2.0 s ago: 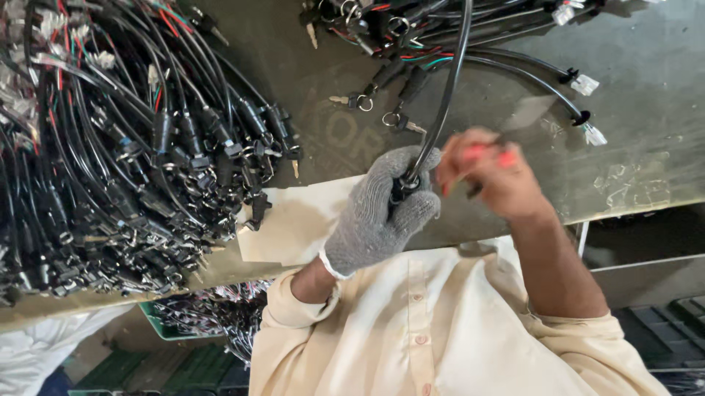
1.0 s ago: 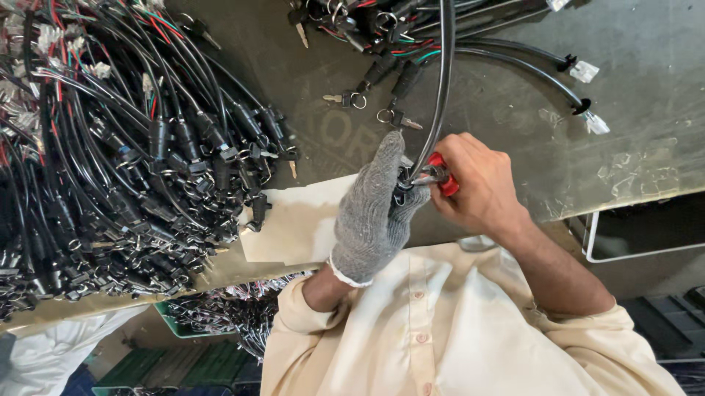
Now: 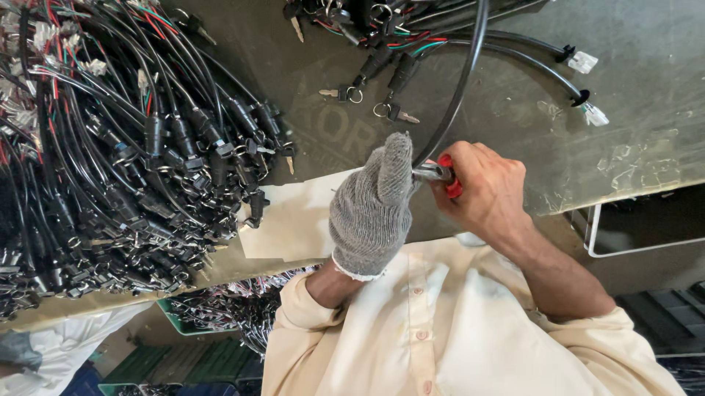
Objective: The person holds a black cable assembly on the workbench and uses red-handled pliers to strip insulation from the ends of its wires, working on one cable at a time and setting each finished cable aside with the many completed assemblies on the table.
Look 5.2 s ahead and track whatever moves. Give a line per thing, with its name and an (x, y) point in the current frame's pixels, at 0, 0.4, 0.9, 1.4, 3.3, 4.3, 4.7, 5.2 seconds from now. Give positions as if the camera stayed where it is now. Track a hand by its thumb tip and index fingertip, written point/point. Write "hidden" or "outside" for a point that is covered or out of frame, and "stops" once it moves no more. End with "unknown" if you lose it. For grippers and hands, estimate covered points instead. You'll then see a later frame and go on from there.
red-handled pliers: (443, 174) (441, 171) (454, 187) (424, 150) (428, 137) stops
black cable with key switch: (457, 101) (469, 101) (506, 138) (401, 93) hidden hidden hidden hidden
black cable with key switch: hidden hidden hidden hidden hidden (522, 61) (490, 76) (471, 139)
left hand: (403, 180)/(395, 139) (419, 184)/(403, 129) (425, 220)/(431, 160) (380, 179)/(338, 131) (361, 167)/(356, 141) (447, 126)/(423, 70) (408, 115)/(383, 63) (352, 91)/(289, 55)
right hand: (433, 177)/(447, 163) (431, 174)/(438, 154) (424, 189)/(434, 161) (409, 162)/(431, 127) (519, 5)/outside (604, 65)/(573, 61) (537, 82)/(529, 74) (511, 145)/(505, 127)

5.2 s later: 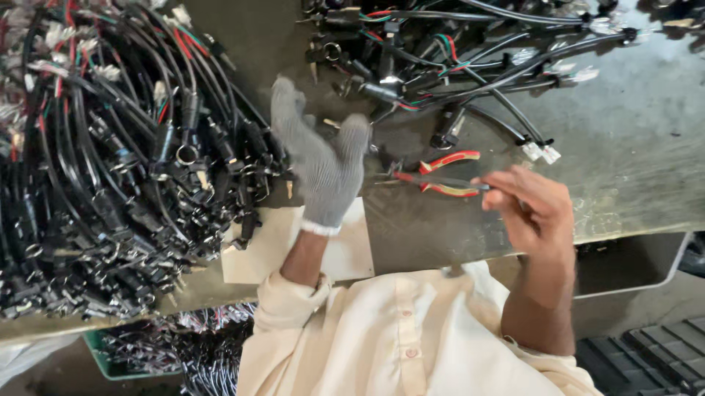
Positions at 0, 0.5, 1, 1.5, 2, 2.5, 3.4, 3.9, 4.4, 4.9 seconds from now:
red-handled pliers: (433, 176) (433, 176) (433, 176) (433, 176) (433, 176) (433, 176) (433, 176) (433, 176) (433, 176) (451, 173)
black cable with key switch: (457, 184) (443, 160) (414, 217) (391, 172) (524, 270) (383, 143) (333, 168) (373, 133) (363, 169) (399, 118)
left hand: (364, 130)/(314, 94) (426, 228)/(428, 207) (436, 202)/(459, 181) (386, 213)/(406, 200) (489, 281)/(494, 274) (393, 197)/(404, 178) (430, 210)/(419, 186) (429, 217)/(437, 184) (435, 248)/(443, 227) (404, 184)/(412, 159)
right hand: (490, 191)/(486, 176) (465, 174)/(452, 170) (429, 283)/(422, 278) (416, 228)/(414, 205) (674, 252)/(631, 266) (415, 207)/(400, 174) (429, 207)/(430, 177) (430, 211)/(416, 202) (440, 240)/(403, 214) (416, 210)/(438, 168)

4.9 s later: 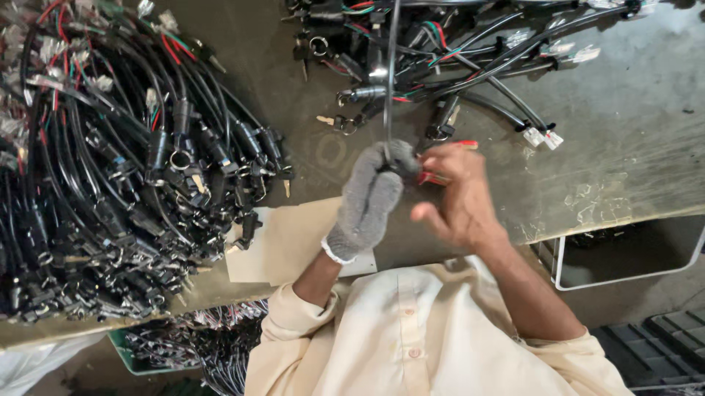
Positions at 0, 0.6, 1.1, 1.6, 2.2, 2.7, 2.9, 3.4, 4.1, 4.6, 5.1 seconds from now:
red-handled pliers: (434, 165) (440, 188) (432, 196) (431, 201) (442, 215) (440, 210) (432, 216) (443, 216) (426, 179) (432, 182) (432, 182)
black cable with key switch: (389, 110) (455, 146) (452, 180) (437, 137) (474, 151) (477, 145) (466, 141) (498, 218) (163, 150) hidden hidden
black cable with key switch: (430, 92) (430, 92) (430, 92) (430, 92) (430, 92) (430, 92) (430, 92) (430, 92) (430, 92) (456, 162) (444, 117)
left hand: (398, 178)/(405, 152) (392, 204)/(410, 173) (399, 233)/(405, 177) (410, 222)/(387, 170) (421, 233)/(407, 179) (410, 220)/(402, 175) (410, 221)/(402, 172) (419, 260)/(428, 203) (216, 198)/(156, 167) (427, 191)/(413, 141) (415, 175)/(390, 144)
right hand: (414, 203)/(435, 159) (431, 201)/(425, 178) (406, 195)/(425, 179) (414, 201)/(440, 193) (424, 210)/(433, 198) (425, 213)/(441, 199) (421, 220)/(435, 205) (411, 216)/(422, 205) (433, 161)/(446, 128) (508, 146)/(492, 136) (470, 159)/(492, 139)

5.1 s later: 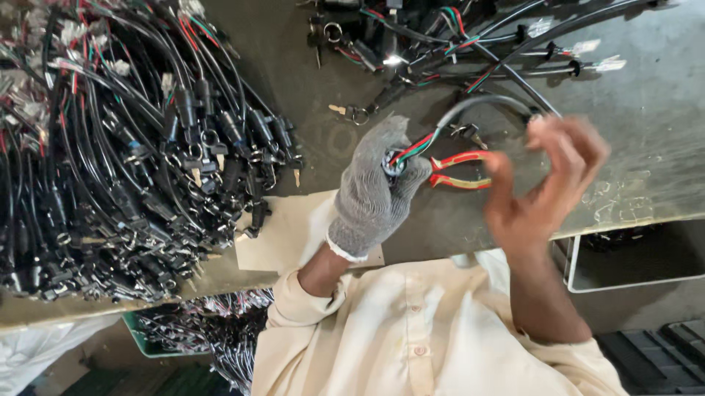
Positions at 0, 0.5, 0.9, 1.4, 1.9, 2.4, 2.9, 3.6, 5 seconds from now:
black cable with key switch: (463, 106) (498, 172) (480, 170) (497, 139) (411, 177) (373, 121) (495, 202) (363, 184) (360, 150)
left hand: (429, 167)/(405, 135) (409, 187)/(407, 168) (413, 183)/(403, 172) (419, 187)/(403, 165) (423, 203)/(418, 150) (396, 170)/(418, 173) (460, 229)/(462, 224) (413, 190)/(400, 163) (405, 192)/(389, 151)
right hand: (488, 152)/(512, 131) (505, 180)/(520, 157) (484, 170)/(506, 163) (499, 156)/(508, 133) (428, 237)/(434, 195) (462, 178)/(454, 190) (634, 155)/(546, 193) (434, 187)/(439, 157) (425, 198)/(420, 165)

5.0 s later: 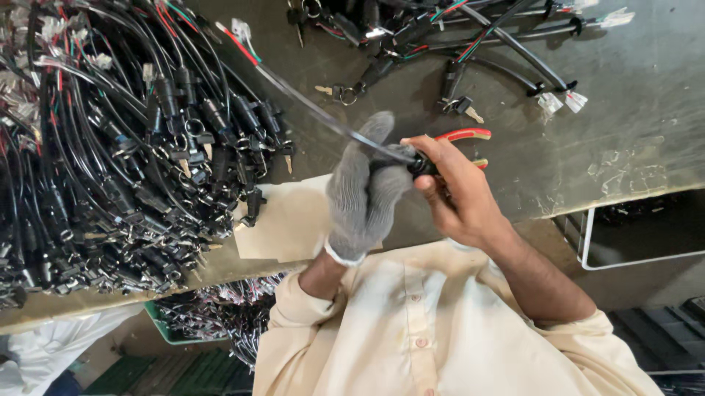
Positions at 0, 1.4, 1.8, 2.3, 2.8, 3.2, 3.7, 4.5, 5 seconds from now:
red-handled pliers: (454, 143) (454, 143) (437, 140) (451, 170) (439, 172) (440, 177) (417, 172) (414, 171) (408, 173)
black cable with key switch: (350, 132) (389, 81) (428, 83) (475, 108) (452, 100) (453, 105) (428, 96) (441, 110) (430, 144)
left hand: (397, 173)/(379, 131) (412, 155)/(420, 125) (410, 162)/(420, 148) (403, 183)/(410, 145) (423, 206)/(397, 146) (414, 193)/(392, 148) (399, 180)/(377, 133) (400, 188)/(386, 139) (366, 199)/(362, 150)
right hand: (419, 179)/(412, 144) (419, 188)/(444, 138) (436, 164)/(451, 130) (424, 168)/(439, 147) (434, 185)/(433, 157) (432, 182)/(447, 164) (406, 186)/(423, 167) (412, 184)/(417, 163) (400, 182)/(410, 158)

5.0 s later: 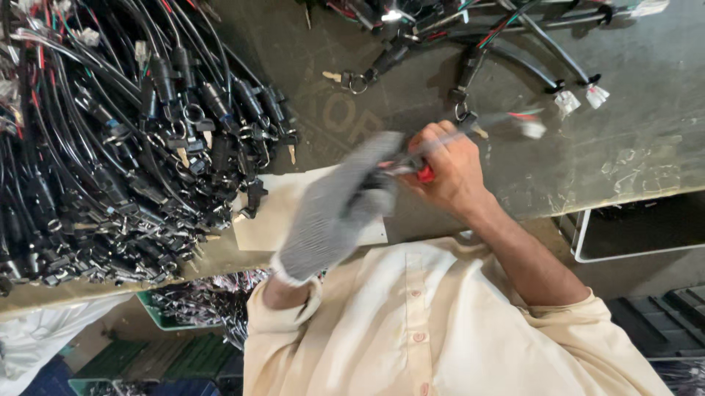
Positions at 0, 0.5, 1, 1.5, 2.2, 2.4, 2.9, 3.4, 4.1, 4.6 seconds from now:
red-handled pliers: (420, 166) (425, 152) (425, 152) (425, 152) (425, 152) (425, 152) (425, 152) (425, 152) hidden hidden
black cable with key switch: hidden hidden (470, 88) (391, 169) (483, 226) (537, 255) (401, 73) (322, 175) (328, 169) (343, 102)
left hand: (378, 194)/(374, 141) (359, 143)/(332, 89) (427, 190)/(427, 179) (417, 162)/(429, 125) (476, 220)/(471, 207) (500, 266)/(505, 258) (377, 146)/(399, 130) (417, 184)/(407, 157) (432, 166)/(417, 142) (440, 171)/(426, 128)

